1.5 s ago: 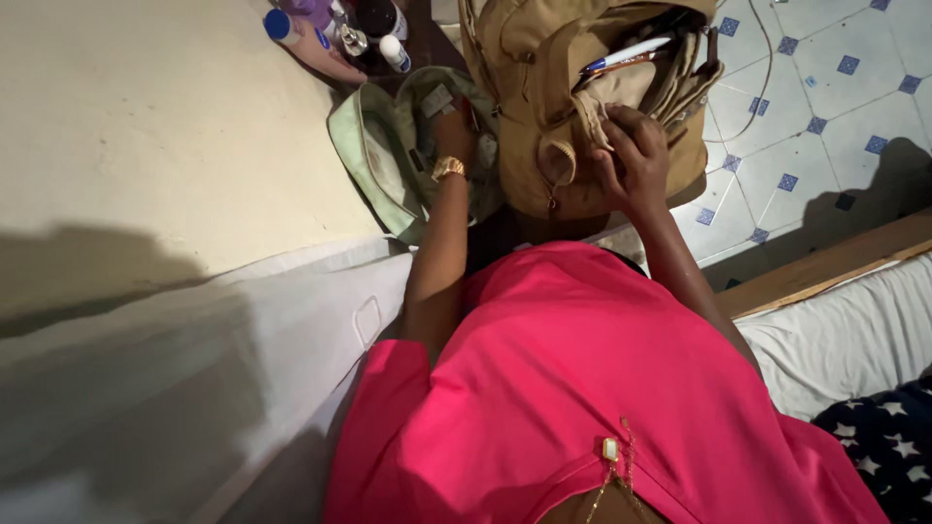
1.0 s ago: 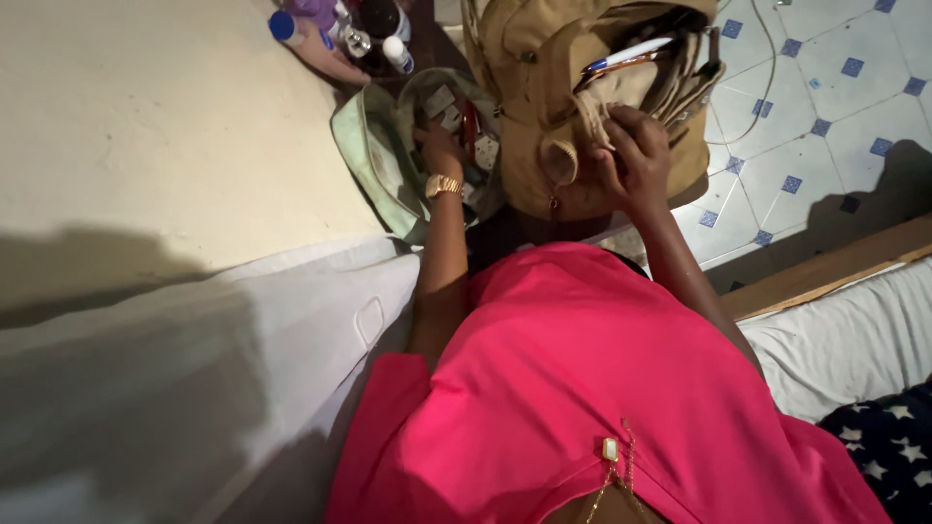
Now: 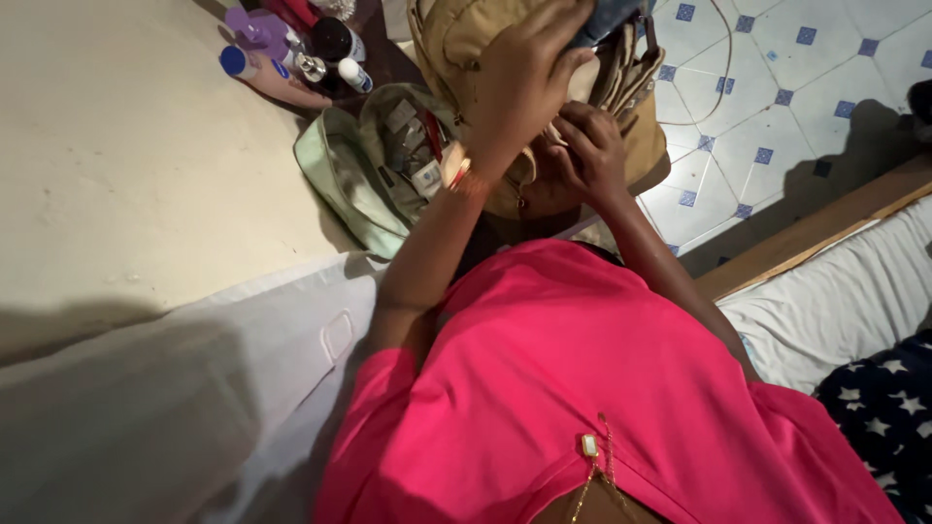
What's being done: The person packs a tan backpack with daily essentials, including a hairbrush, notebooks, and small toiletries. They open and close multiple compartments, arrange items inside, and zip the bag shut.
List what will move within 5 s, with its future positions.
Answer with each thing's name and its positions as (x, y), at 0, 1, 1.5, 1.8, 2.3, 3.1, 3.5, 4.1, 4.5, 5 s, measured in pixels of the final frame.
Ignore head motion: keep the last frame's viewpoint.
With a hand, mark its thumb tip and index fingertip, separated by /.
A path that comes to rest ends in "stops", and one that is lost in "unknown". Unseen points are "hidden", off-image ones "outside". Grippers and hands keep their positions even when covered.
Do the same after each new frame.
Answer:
light blue tube case: (609, 17) (570, 42) stops
bunch of dark makeup pencils: hidden hidden hidden hidden hidden hidden hidden (415, 107) (501, 81) (576, 19)
left hand: (579, 53)/(584, 10) (391, 85)/(387, 88) (434, 111)/(426, 126) (441, 115)/(440, 120) (425, 137)/(417, 131) (458, 130)/(447, 129) (448, 112)/(445, 123) (399, 99)/(413, 92) (501, 77)/(518, 60) outside/(588, 13)

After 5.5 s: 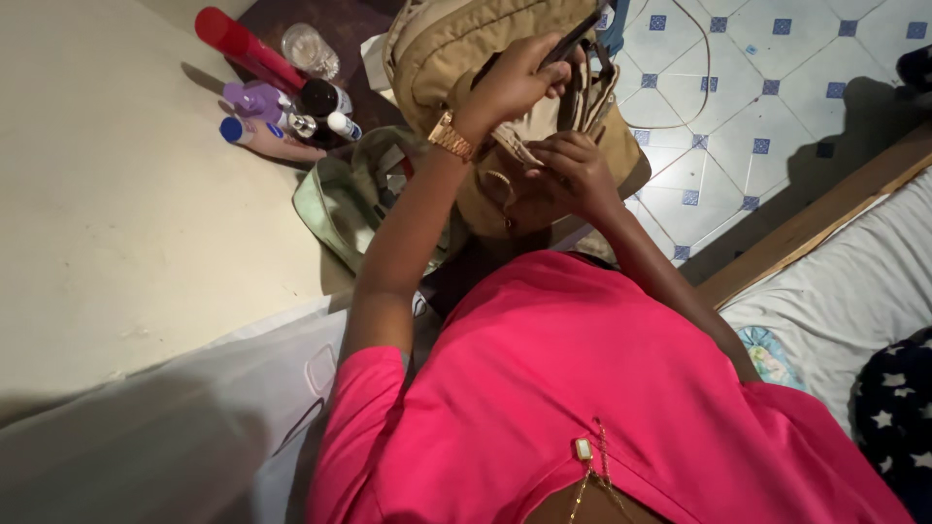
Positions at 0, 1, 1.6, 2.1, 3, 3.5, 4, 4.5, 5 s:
tan backpack: (517, 116) (515, 118) (513, 120) (494, 122) (515, 115) (518, 116) (517, 117) (512, 113) (506, 119)
bunch of dark makeup pencils: (568, 41) hidden hidden (517, 73) stops
left hand: (570, 63)/(577, 56) (514, 96)/(509, 97) (525, 77)/(524, 55) (522, 158)/(504, 138) (406, 172)/(403, 164) (389, 162)/(382, 149) (421, 237)/(422, 234) (418, 223)/(402, 213) (414, 155)/(408, 143)
right hand: (531, 173)/(530, 151) (536, 173)/(532, 154) (536, 170)/(530, 151) (542, 159)/(536, 144) (619, 27)/(603, 18) (621, 43)/(605, 34) (619, 45)/(600, 38) (620, 39)/(598, 35) (609, 46)/(591, 33)

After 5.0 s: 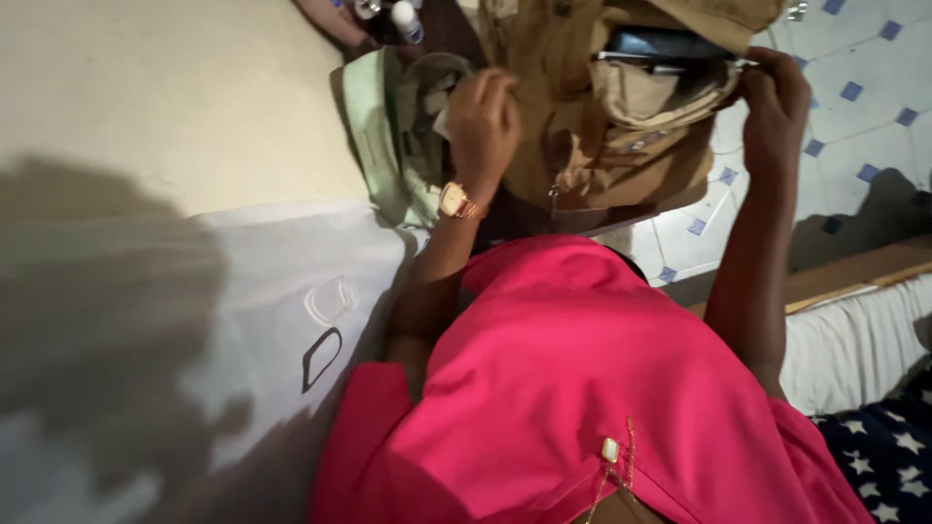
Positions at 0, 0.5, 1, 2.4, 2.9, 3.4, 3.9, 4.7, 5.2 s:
tan backpack: (612, 105) (598, 94) (596, 93) (599, 100) (598, 97) stops
left hand: (510, 101)/(513, 86) (781, 33)/(760, 35) (725, 50)/(731, 47) (699, 70)/(682, 69) (720, 99)/(709, 91) (691, 45)/(680, 41) (666, 72)/(668, 62) (640, 79)/(636, 68) (631, 92)/(626, 78)
right hand: (756, 78)/(744, 56) (775, 50)/(788, 46) (709, 69)/(720, 45) (705, 62)/(710, 61) (731, 51)/(723, 63) (729, 50)/(714, 63) (691, 75)/(704, 57) (698, 61)/(705, 48) (663, 68)/(662, 55)

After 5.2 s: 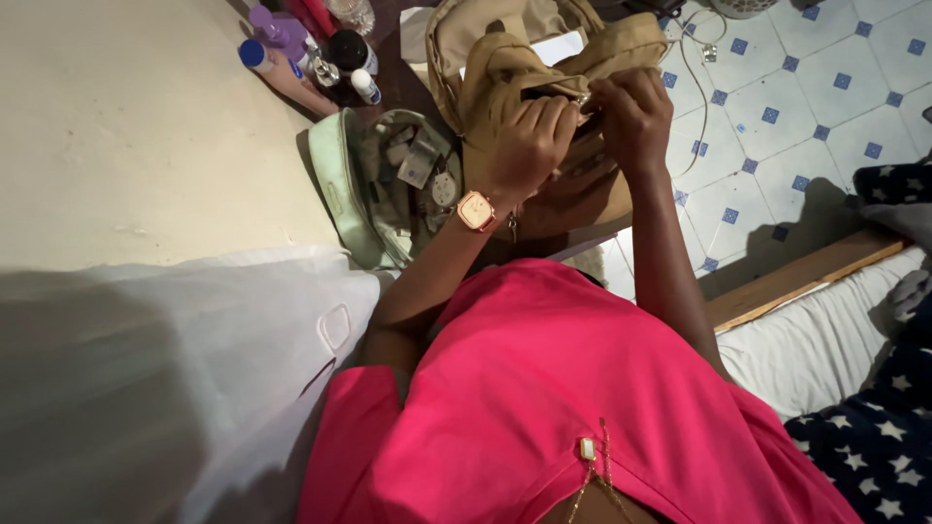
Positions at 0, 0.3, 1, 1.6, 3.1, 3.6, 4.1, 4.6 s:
left hand: (577, 119)/(570, 107) (556, 121)/(555, 108) (556, 123)/(548, 109) (542, 124)/(536, 117) (523, 97)/(528, 93) (522, 99)/(527, 97) (530, 108)/(534, 113) (534, 86)/(539, 63)
right hand: (602, 96)/(598, 85) (606, 92)/(600, 84) (566, 102)/(564, 89) (575, 95)/(575, 88) (562, 83)/(570, 81) (545, 73)/(559, 81) (545, 65)/(566, 68) (547, 90)/(577, 80)

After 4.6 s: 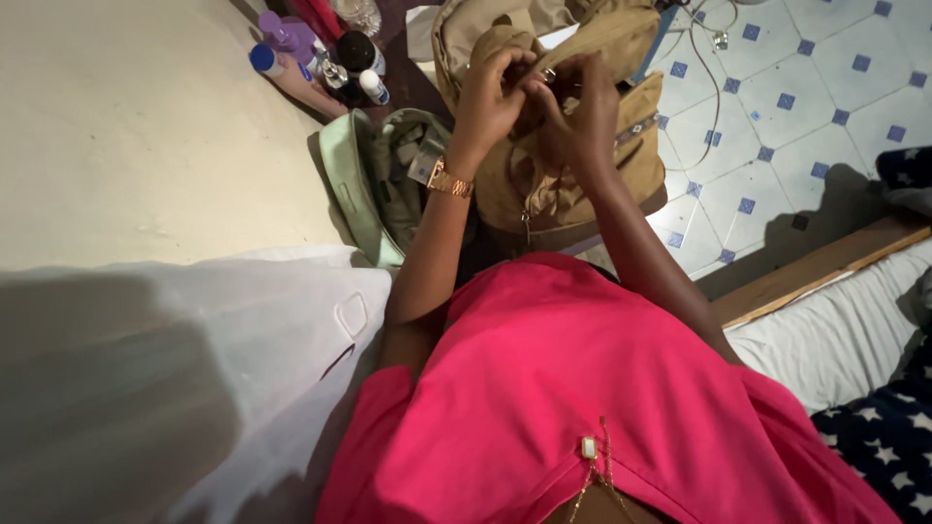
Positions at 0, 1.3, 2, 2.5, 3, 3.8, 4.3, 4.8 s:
tan backpack: (558, 119) (554, 123) (571, 119) (573, 120) (575, 119) (555, 132) (540, 125) (525, 130)
left hand: (524, 82)/(528, 59) (547, 87)/(529, 89) (592, 22)/(569, 25) (569, 40)/(547, 36) (542, 12)/(534, 19) (552, 143)/(542, 140) (548, 163)/(552, 151) (561, 182)/(572, 160)
right hand: (536, 86)/(565, 74) (582, 50)/(583, 55) (571, 72)/(574, 77) (563, 94)/(563, 90) (540, 138)/(544, 121) (612, 215)/(607, 208) (645, 160)/(649, 140) (620, 123)/(621, 123)

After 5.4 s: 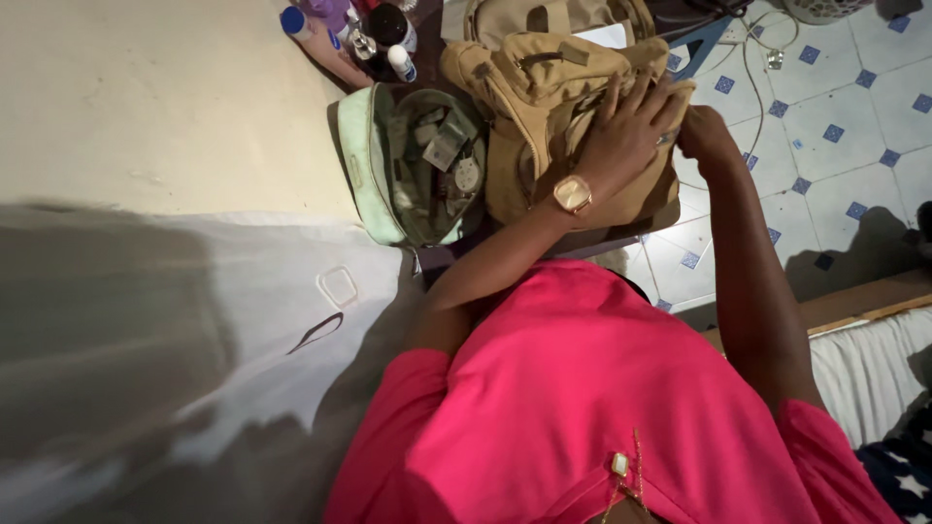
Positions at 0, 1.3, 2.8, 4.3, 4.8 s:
left hand: (656, 135)/(675, 94) (696, 107)/(696, 111) (562, 128)/(544, 143) (560, 130)/(558, 144) (580, 144)/(566, 139)
right hand: (677, 107)/(672, 133) (677, 137)/(675, 130) (608, 125)/(608, 89) (574, 96)/(594, 83) (586, 125)/(591, 109)

